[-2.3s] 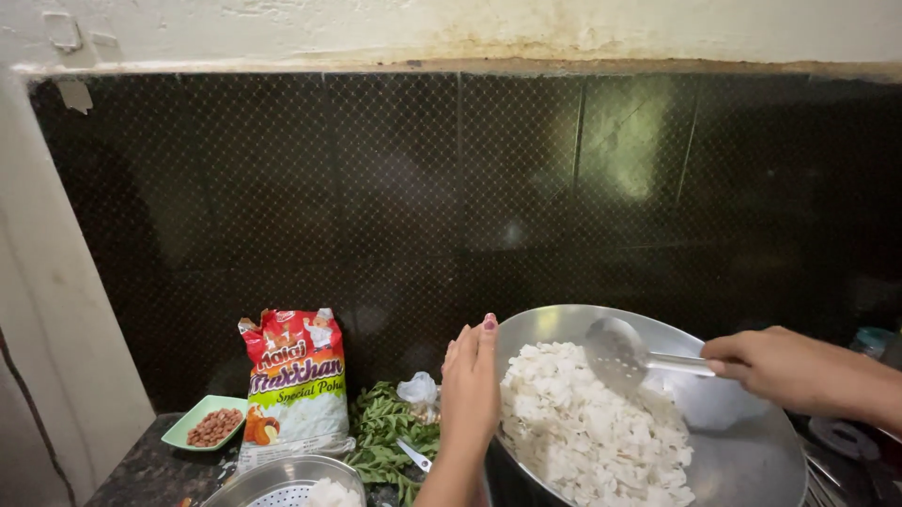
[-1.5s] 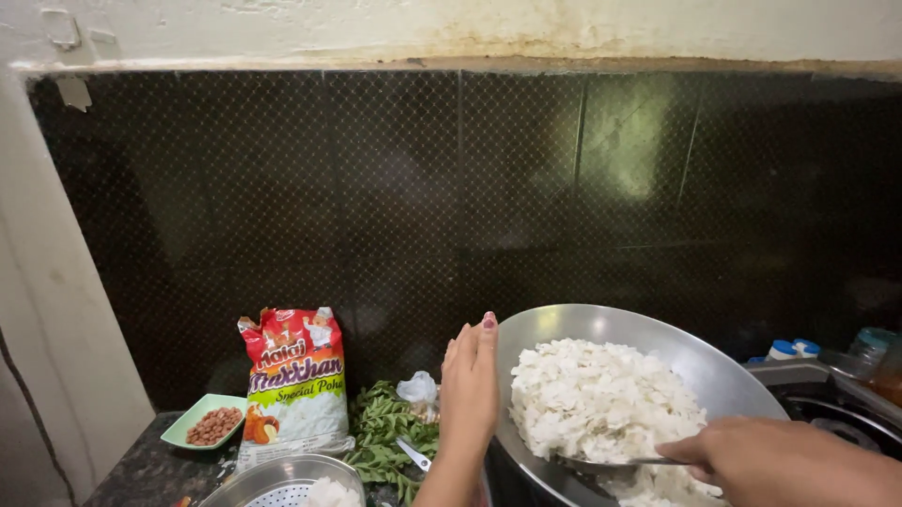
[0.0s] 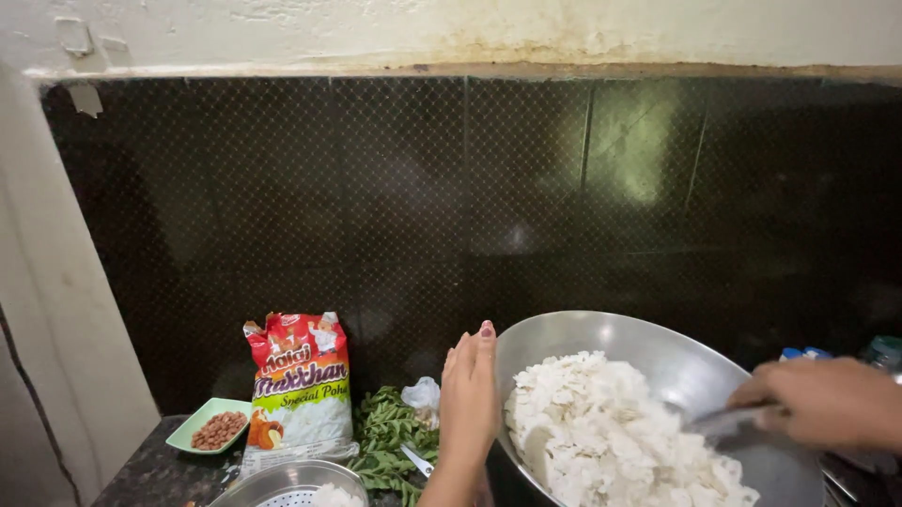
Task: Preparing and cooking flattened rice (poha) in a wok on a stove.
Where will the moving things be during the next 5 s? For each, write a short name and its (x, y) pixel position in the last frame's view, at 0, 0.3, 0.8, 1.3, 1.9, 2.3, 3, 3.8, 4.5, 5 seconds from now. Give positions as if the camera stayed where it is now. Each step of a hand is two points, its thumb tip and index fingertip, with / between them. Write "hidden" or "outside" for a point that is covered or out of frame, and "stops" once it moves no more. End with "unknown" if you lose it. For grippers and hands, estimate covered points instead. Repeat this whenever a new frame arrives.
steel slotted spoon: (702, 425) (641, 438) (671, 375) (621, 402) (633, 411) (633, 411) hidden hidden hidden hidden
round steel sieve: (293, 491) (293, 491) (293, 491) (293, 491) (293, 491) (293, 491) (293, 491) outside outside outside
left hand: (486, 333)/(476, 335) (487, 332)/(473, 339) (485, 332)/(473, 334) (491, 324)/(478, 328) (493, 319)/(493, 323) (487, 339)/(479, 336) (315, 390)/(323, 387) outside outside outside
right hand: (760, 425)/(740, 410) (674, 441)/(686, 453) (718, 376)/(717, 379) (687, 420)/(664, 401) (648, 411)/(635, 358) (598, 399)/(594, 345) (426, 449)/(439, 373) outside outside outside

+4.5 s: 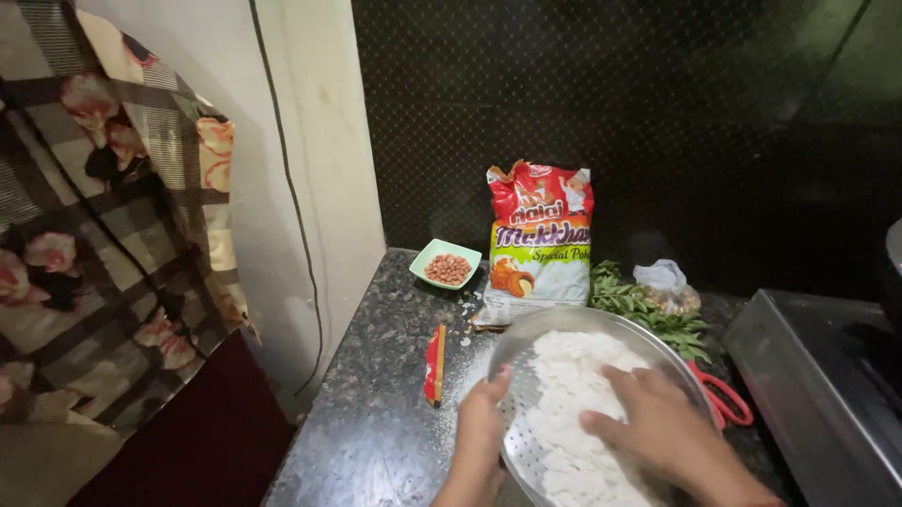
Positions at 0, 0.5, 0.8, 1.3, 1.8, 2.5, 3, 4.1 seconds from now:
round steel sieve: (599, 414) (626, 412) (611, 405) (636, 413) (594, 402) (593, 402) (604, 396) (592, 404)
left hand: (504, 372)/(521, 375) (518, 363)/(540, 371) (508, 352)/(531, 364) (530, 362)/(552, 372) (492, 352)/(513, 387) (491, 357)/(520, 371) (498, 347)/(527, 354) (490, 357)/(523, 364)
right hand: (592, 424)/(610, 374) (579, 425)/(572, 366) (591, 443)/(577, 382) (563, 410)/(558, 356) (624, 488)/(609, 393) (586, 489)/(559, 425) (594, 465)/(572, 394) (614, 476)/(584, 455)

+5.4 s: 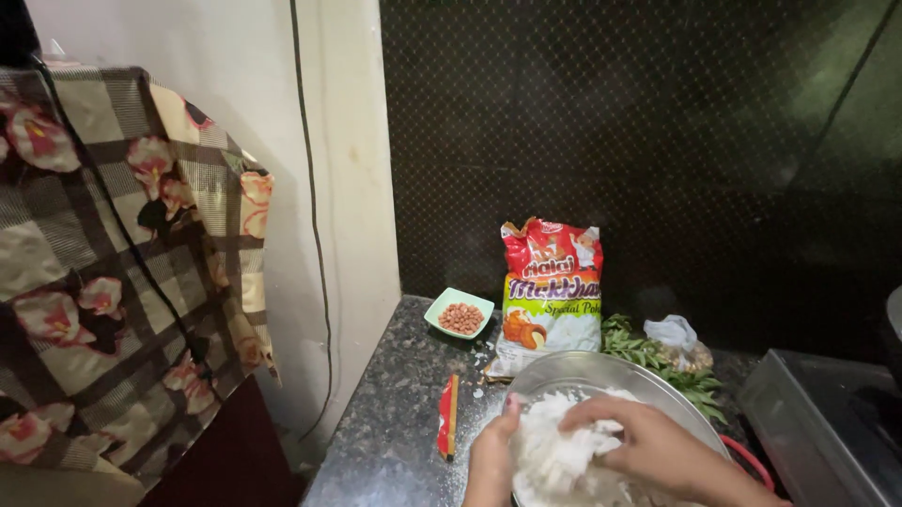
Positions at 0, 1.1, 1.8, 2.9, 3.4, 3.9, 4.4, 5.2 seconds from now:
round steel sieve: (615, 439) (851, 234) outside outside outside outside outside (680, 366)
left hand: (510, 399)/(534, 403) (693, 150)/(688, 171) outside outside outside outside (895, 180)/(851, 143) (567, 385)/(578, 299)
right hand: (605, 452)/(571, 426) (829, 301)/(799, 225) outside outside outside outside outside (628, 355)/(602, 323)

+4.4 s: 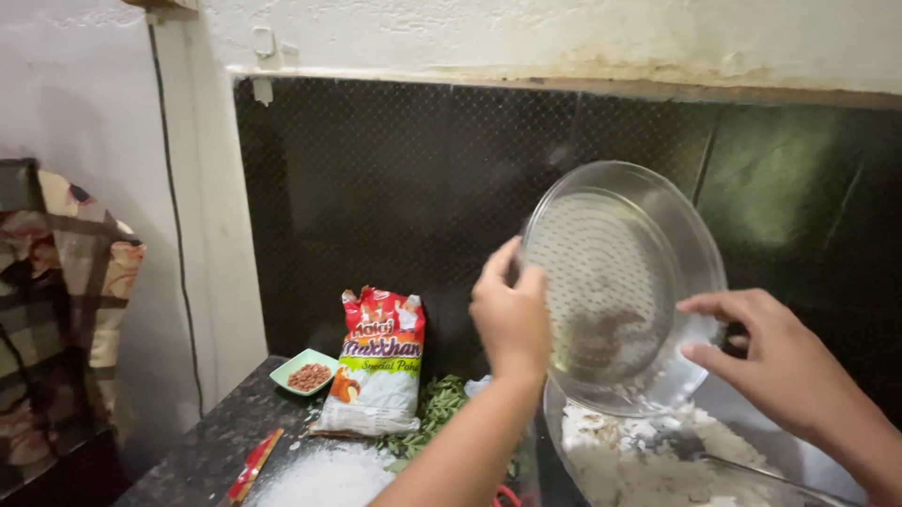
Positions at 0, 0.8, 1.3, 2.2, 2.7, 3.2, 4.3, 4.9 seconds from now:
steel slotted spoon: (733, 466) hidden hidden hidden hidden hidden (709, 456) (746, 431)
round steel sieve: (620, 289) (333, 409) (304, 388) (410, 505) outside outside (345, 484) (345, 484)
left hand: (530, 268)/(517, 240) (279, 431)/(293, 357) (258, 422)/(265, 359) (309, 500)/(316, 462) (328, 499)/(322, 473) (323, 459)/(326, 433) (537, 339)/(514, 326) (521, 331)/(508, 338)
right hand: (687, 356)/(693, 323) (406, 413)/(411, 385) (460, 389)/(447, 386) outside/(507, 491) outside (465, 497)/(494, 463) (807, 503)/(782, 481) (814, 416)/(778, 399)

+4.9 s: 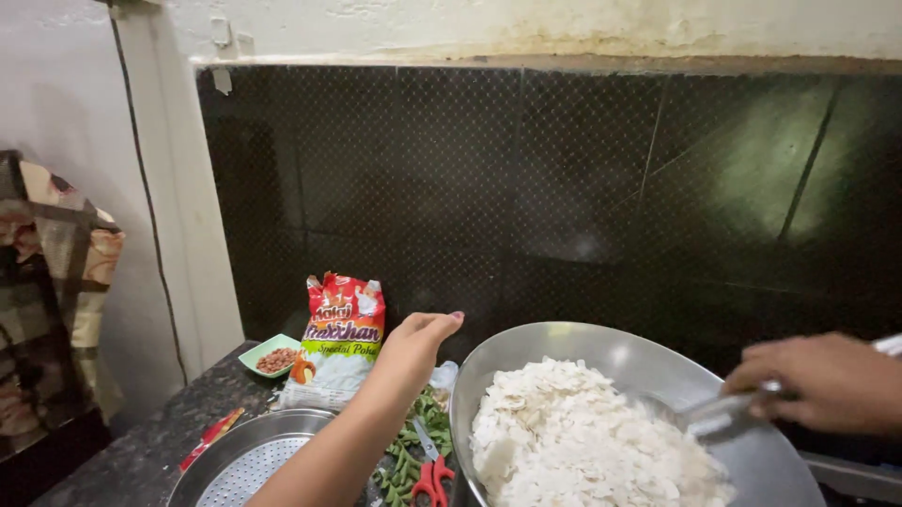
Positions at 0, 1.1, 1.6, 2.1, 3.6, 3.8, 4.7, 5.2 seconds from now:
steel slotted spoon: (693, 418) (758, 416) (628, 437) (619, 428) (683, 360) (660, 373) (619, 403) (725, 397)
left hand: (455, 317)/(452, 325) (456, 326)/(455, 331) (471, 326)/(468, 334) stops
right hand: (760, 404)/(729, 387) (840, 392)/(804, 373) (704, 445)/(714, 461) (727, 437)/(706, 446) (801, 383)/(749, 350) (761, 382)/(730, 363) (685, 398)/(712, 423) (815, 402)/(794, 382)

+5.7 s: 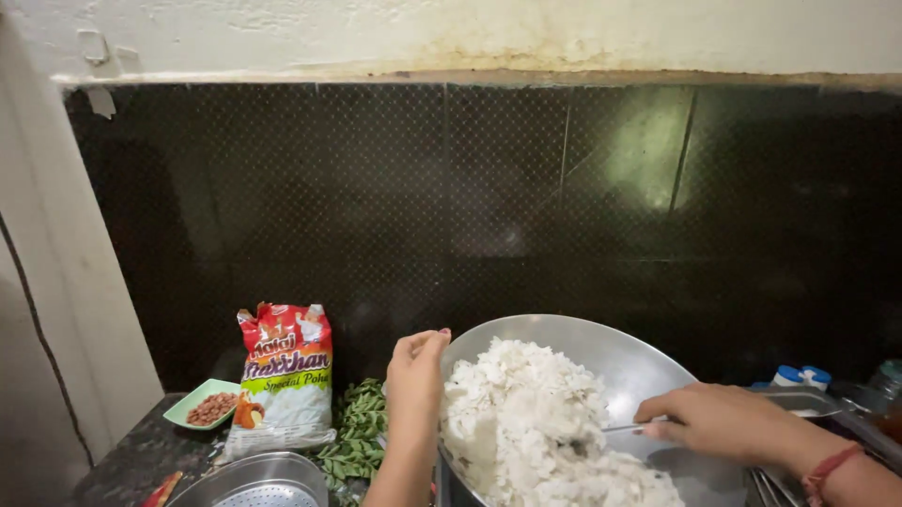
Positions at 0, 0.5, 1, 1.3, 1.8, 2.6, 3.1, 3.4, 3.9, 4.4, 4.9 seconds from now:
steel slotted spoon: (606, 431) (595, 357) (512, 438) (533, 449) (530, 452) (608, 391) (667, 437) (599, 439) (618, 378) (684, 432) (582, 407)
right hand: (651, 434)/(641, 428) (657, 390)/(649, 379) (597, 472)/(558, 447) (612, 470)/(566, 446) (620, 482)/(583, 468) (693, 421)/(674, 397) (746, 443)/(700, 428) (641, 454)/(627, 438) (702, 406)/(693, 401) (753, 419)/(742, 403) (646, 417)/(647, 423)

